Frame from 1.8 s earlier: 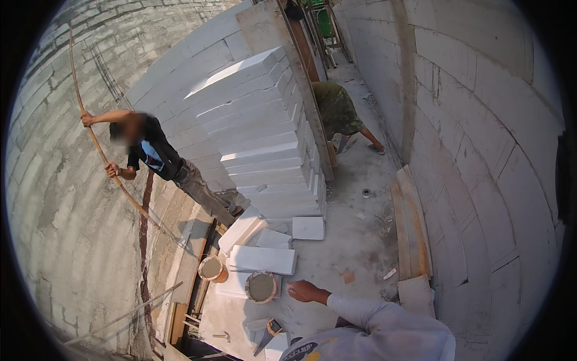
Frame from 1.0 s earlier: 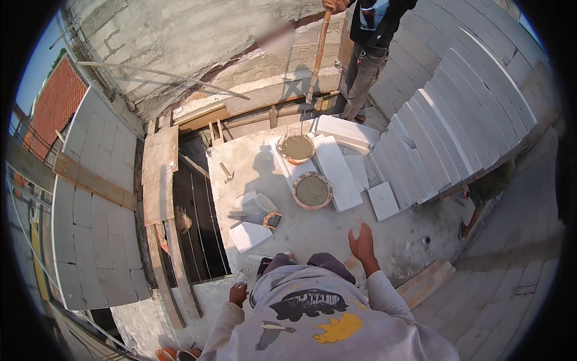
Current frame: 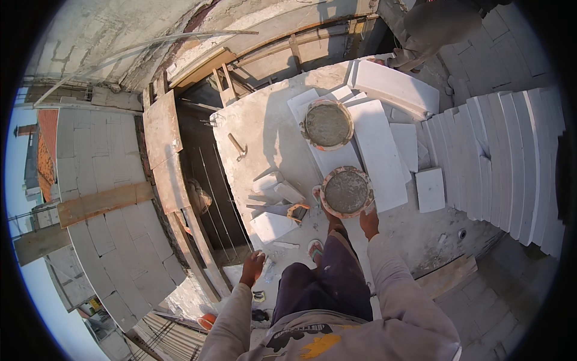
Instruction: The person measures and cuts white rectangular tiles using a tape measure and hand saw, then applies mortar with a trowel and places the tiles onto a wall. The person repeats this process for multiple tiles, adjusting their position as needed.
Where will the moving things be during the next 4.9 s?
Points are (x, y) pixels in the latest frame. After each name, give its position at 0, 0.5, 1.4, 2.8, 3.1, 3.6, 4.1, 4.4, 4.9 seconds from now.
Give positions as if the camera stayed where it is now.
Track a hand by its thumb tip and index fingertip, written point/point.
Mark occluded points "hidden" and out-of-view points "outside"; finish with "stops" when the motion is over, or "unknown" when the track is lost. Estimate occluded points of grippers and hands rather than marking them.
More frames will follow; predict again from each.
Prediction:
bucket of dark gray mortar: (346, 191) (347, 198) (331, 212) (334, 223) (312, 260) (259, 279) (206, 293) (193, 300) (194, 316)
orange bucket of wet mortar: (327, 125) (332, 116) (246, 243) (256, 333) outside outside outside (189, 360) (160, 340)
left hand: (263, 256)/(261, 253) (316, 121)/(308, 121) (251, 231)/(258, 237) (257, 348)/(262, 350) outside outside outside outside (153, 347)/(156, 348)
right hand: (360, 212)/(371, 207) (371, 205)/(379, 203) (149, 208)/(129, 195) (370, 200)/(361, 187) (333, 223)/(330, 217) (277, 254)/(270, 246) (222, 276)/(214, 269) (209, 287)/(206, 284) (206, 309)/(215, 303)

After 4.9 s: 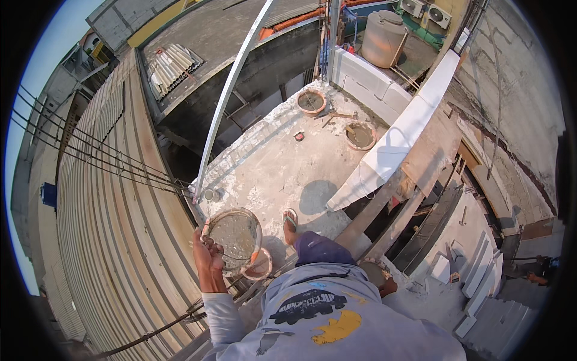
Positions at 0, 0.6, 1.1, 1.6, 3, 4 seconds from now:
bucket of dark gray mortar: (371, 274) (319, 262) (289, 227) (308, 163) (316, 161) (316, 161)
orange bucket of wet mortar: (233, 237) (235, 151) (263, 142) (266, 145) (273, 143) (273, 143)
orange water bucket: (257, 264) (257, 264) (257, 264) (257, 264) (256, 265) (314, 111)
left hand: (195, 228)/(203, 239) (219, 129)/(216, 134) (255, 126)/(254, 129) (261, 131)/(261, 136) (266, 163)/(271, 161) (308, 116)/(316, 106)
right hand: (379, 278)/(386, 279) (312, 279)/(322, 280) (283, 240)/(289, 243) (308, 169)/(303, 169) (253, 269)/(254, 273) (312, 100)/(315, 109)

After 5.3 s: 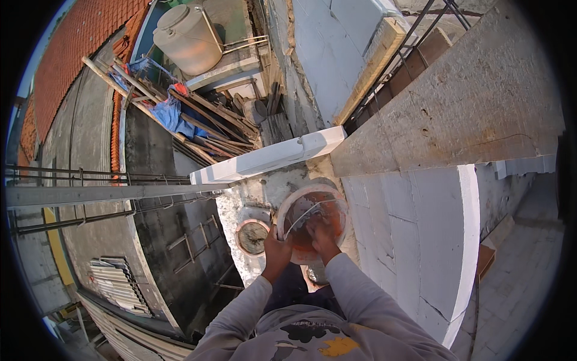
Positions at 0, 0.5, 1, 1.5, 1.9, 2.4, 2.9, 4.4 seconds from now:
orange water bucket: (313, 222) (293, 152) (305, 150) (296, 146) (311, 149) (308, 152) (304, 155) (310, 173)
left hand: (290, 235)/(286, 232) (268, 181)/(268, 177) (273, 177)/(272, 176) (263, 176)/(261, 170) (273, 177)/(271, 171) (273, 180)/(272, 173) (272, 182)/(270, 176) (276, 199)/(274, 190)
right hand: (316, 217)/(313, 216) (356, 134)/(351, 128) (311, 174)/(306, 173) (336, 155)/(330, 151) (313, 163)/(309, 162) (310, 173)/(305, 171) (359, 137)/(354, 130) (301, 182)/(298, 182)

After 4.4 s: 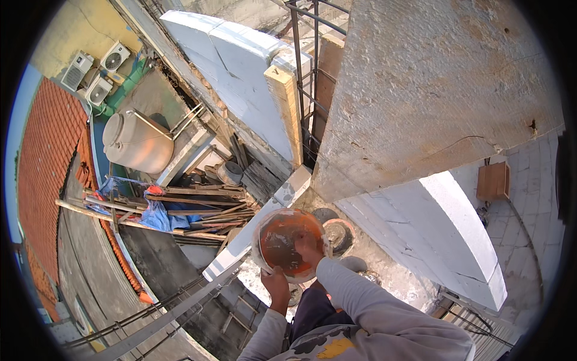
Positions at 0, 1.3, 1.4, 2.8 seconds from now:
orange water bucket: (289, 245) (299, 252) (299, 253) (418, 303)
left hand: (280, 266)/(274, 260) (293, 272)/(288, 265) (294, 274)/(288, 266) (344, 315)/(331, 309)
right hand: (296, 233)/(294, 233) (308, 195)/(303, 190) (307, 205)/(302, 201) (406, 301)/(404, 300)

